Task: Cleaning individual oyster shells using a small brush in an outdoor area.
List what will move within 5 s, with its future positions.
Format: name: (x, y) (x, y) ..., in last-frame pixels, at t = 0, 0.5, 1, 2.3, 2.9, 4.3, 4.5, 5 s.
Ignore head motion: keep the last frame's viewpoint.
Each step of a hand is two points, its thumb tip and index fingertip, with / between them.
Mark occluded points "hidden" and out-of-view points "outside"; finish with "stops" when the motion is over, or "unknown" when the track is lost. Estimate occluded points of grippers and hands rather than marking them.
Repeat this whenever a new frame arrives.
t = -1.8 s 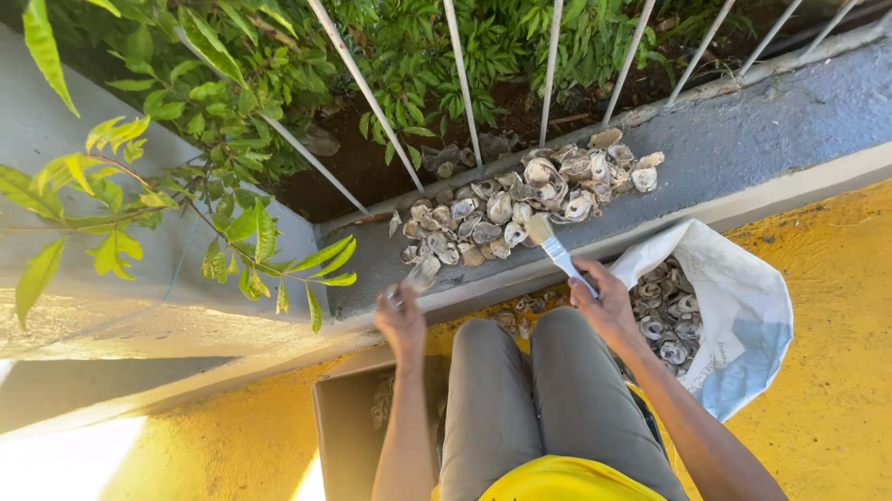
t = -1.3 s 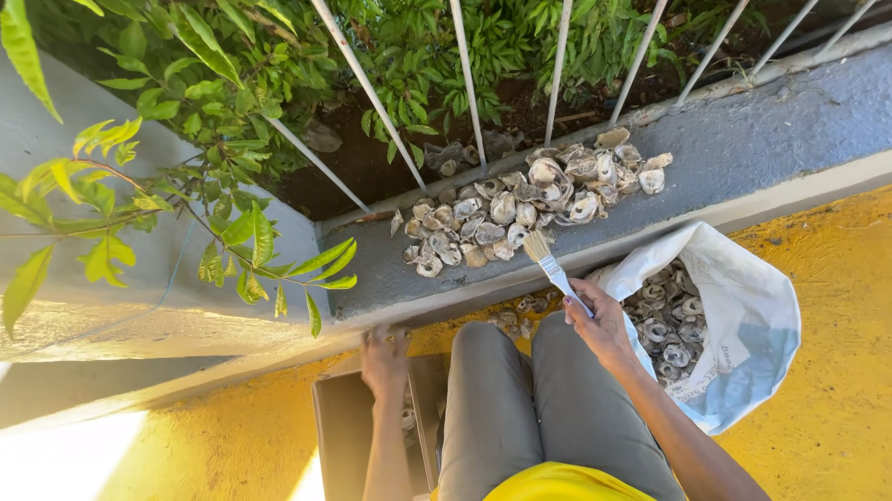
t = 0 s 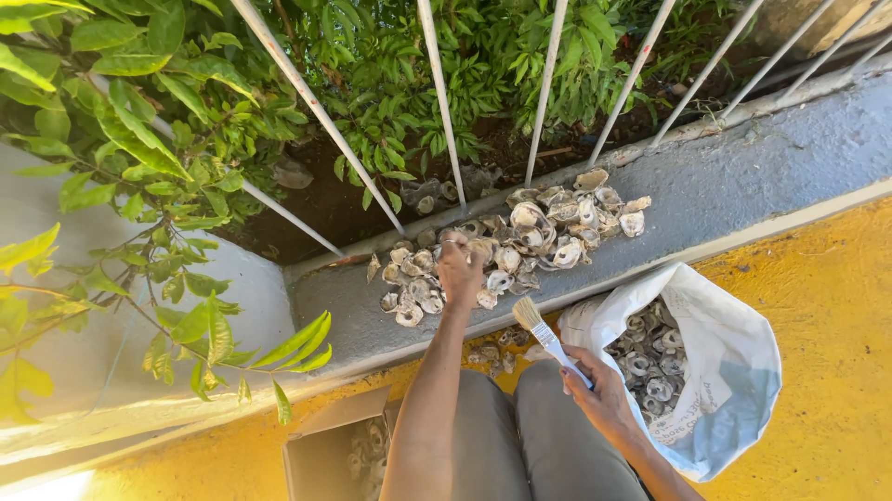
small paintbrush with white handle: (549, 340) (530, 314) (534, 328) (509, 329) (526, 315) (512, 332) (515, 339) (519, 347)
round gray-white oyster shell: (466, 249) (466, 279) (454, 288) (464, 320) (467, 313) (469, 309) stops
left hand: (473, 250)/(466, 243) (461, 284)/(461, 261) (463, 291)/(440, 261) (446, 311)/(457, 293) (449, 309)/(460, 293) (451, 294)/(466, 279) stops
right hand: (563, 372)/(560, 350) (554, 350)/(553, 317) (555, 363)/(555, 330) (535, 350)/(525, 326) (548, 340)/(540, 313) (540, 358)/(530, 330) (542, 361)/(530, 335) (552, 386)/(544, 342)

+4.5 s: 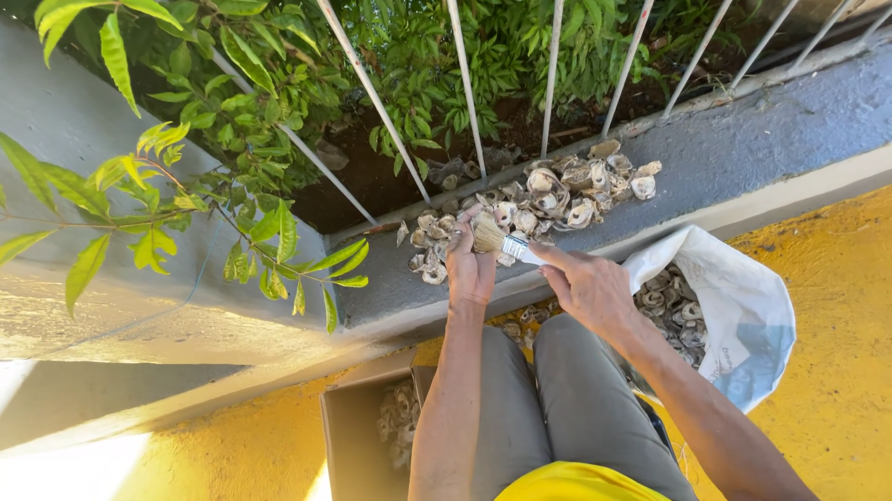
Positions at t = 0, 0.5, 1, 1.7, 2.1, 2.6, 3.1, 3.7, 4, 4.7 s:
small paintbrush with white handle: (521, 249) (524, 256) (526, 258) (517, 268) (529, 251) (542, 232) (530, 249) (538, 238) (532, 240) (524, 259)
right hand: (545, 268)/(535, 245) (554, 290)/(547, 252) (556, 289)/(549, 258) (541, 296)/(532, 269) (559, 284)/(544, 256) (569, 264)/(557, 240) (557, 279)/(546, 251) (561, 264)/(554, 241) (556, 267)/(549, 245) (549, 290)/(540, 263)

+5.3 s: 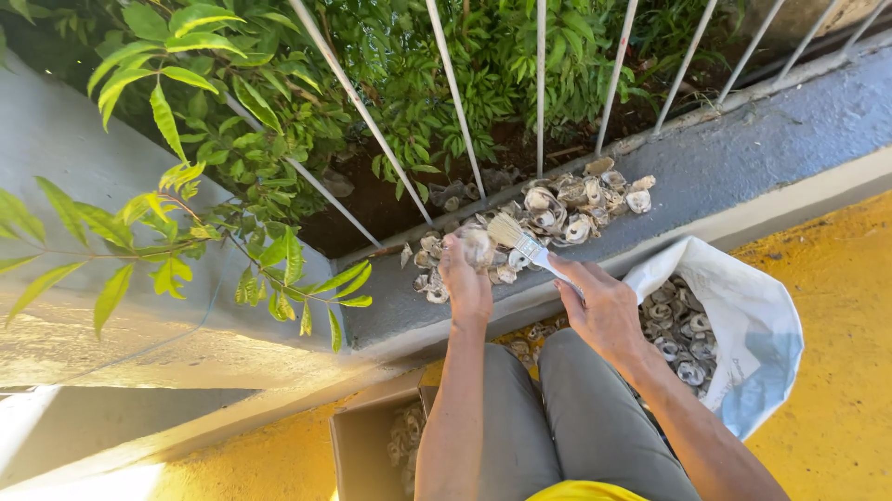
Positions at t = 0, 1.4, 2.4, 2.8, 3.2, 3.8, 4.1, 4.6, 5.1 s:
small paintbrush with white handle: (537, 252) (519, 277) (542, 254) (538, 250) (526, 260) (528, 266) (527, 269) (539, 261) (535, 260)
left hand: (453, 239)/(468, 230) (432, 240)/(467, 225) (435, 239)/(462, 248) (446, 228)/(473, 253) (446, 229)/(470, 258) (437, 227)/(466, 256) (432, 228)/(463, 246) (423, 233)/(452, 252) (424, 233)/(452, 254)
right hand: (563, 283)/(554, 255) (547, 309)/(537, 280) (569, 283)/(558, 257) (571, 280)/(560, 255) (562, 286)/(544, 264) (560, 298)/(548, 272) (560, 302)/(546, 275) (570, 294)/(558, 264) (565, 293)/(553, 268)

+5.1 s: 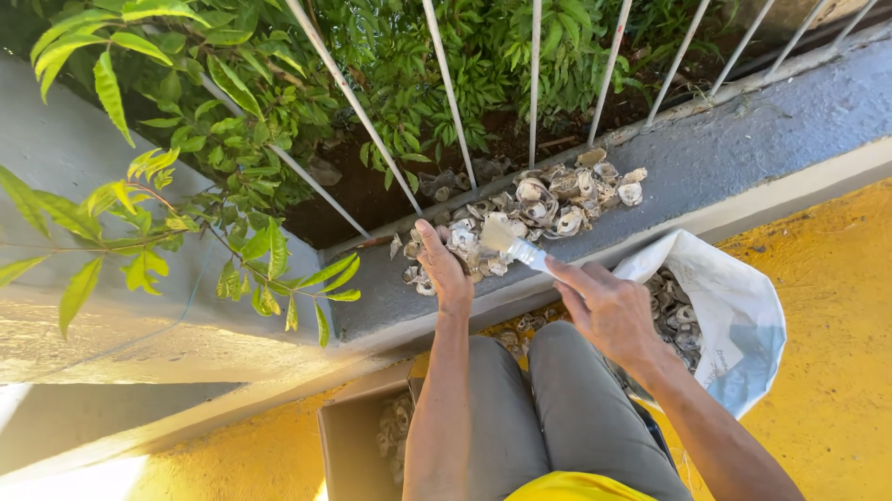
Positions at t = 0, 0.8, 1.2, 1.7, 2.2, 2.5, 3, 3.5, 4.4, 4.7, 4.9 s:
small paintbrush with white handle: (531, 255) (512, 258) (545, 266) (545, 286) (546, 290) (545, 293) (541, 287) (534, 281) (496, 271) (499, 265) (499, 250)
round gray-white oyster shell: (461, 241) (460, 241) (464, 256) (423, 281) hidden hidden hidden hidden hidden hidden hidden
left hand: (418, 226)/(446, 247) (438, 227)/(463, 256) (446, 232)/(465, 254) (426, 278)/(425, 283) (379, 384)/(369, 387) (436, 290)/(432, 291) (475, 251)/(460, 242) (448, 229)/(455, 221) (440, 247)/(449, 227) stops
right hand: (561, 288)/(550, 262) (545, 288)/(533, 263) (568, 293)/(563, 269) (567, 313)/(560, 291) (568, 314)/(561, 294) (565, 317)/(560, 296) (564, 312)/(560, 289) (557, 306)/(553, 283) (529, 300)/(515, 276) (529, 296)/(515, 272) (534, 279)/(517, 257)

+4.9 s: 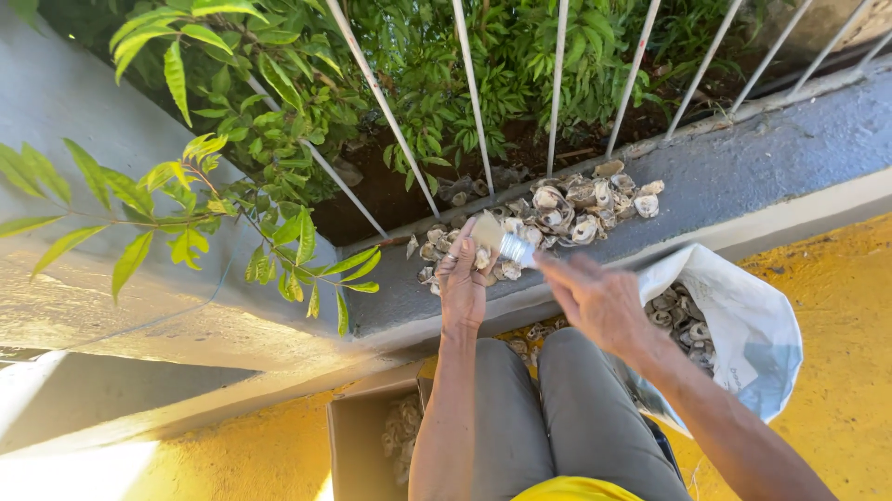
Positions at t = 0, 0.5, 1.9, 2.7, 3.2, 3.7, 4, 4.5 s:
small paintbrush with white handle: (520, 250) (528, 260) (528, 267) (527, 271) (546, 254) (514, 285) (519, 256) (514, 282)
right hand: (552, 280)/(537, 258) (559, 291)/(547, 266) (558, 302)/(545, 274) (556, 300)/(546, 275) (568, 283)/(563, 262) (543, 314)/(532, 291) (545, 282)/(535, 262) (543, 306)/(529, 285)

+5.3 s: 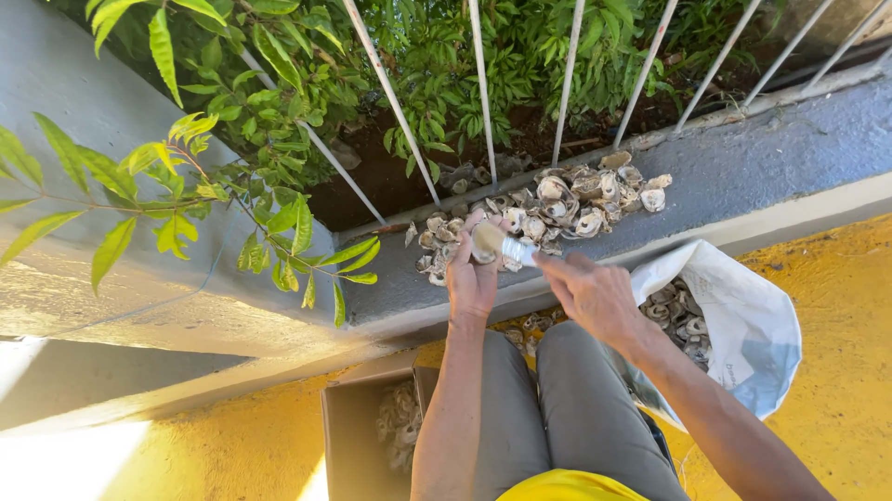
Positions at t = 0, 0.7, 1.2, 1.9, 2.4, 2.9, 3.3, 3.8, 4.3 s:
small paintbrush with white handle: (521, 252) (522, 246) (528, 241) (523, 270) (549, 287) (547, 303) stops
small white oyster shell: (482, 248) (482, 245) (472, 235) (475, 230) hidden hidden hidden hidden hidden
left hand: (460, 232)/(481, 213) (461, 231)/(480, 212) (480, 229)/(475, 211) (490, 227)/(475, 223) (423, 325)/(402, 314) (416, 329)/(410, 324) (453, 242)/(442, 229) (463, 239)/(448, 214) (455, 217)/(448, 213)
right hand: (552, 278)/(538, 256) (552, 270)/(539, 250) (550, 269)/(542, 244) (531, 286)/(527, 268) (570, 314)/(565, 296) (565, 326)/(559, 307) (565, 323)/(562, 305) (567, 332)/(567, 315) (566, 327)/(562, 307)

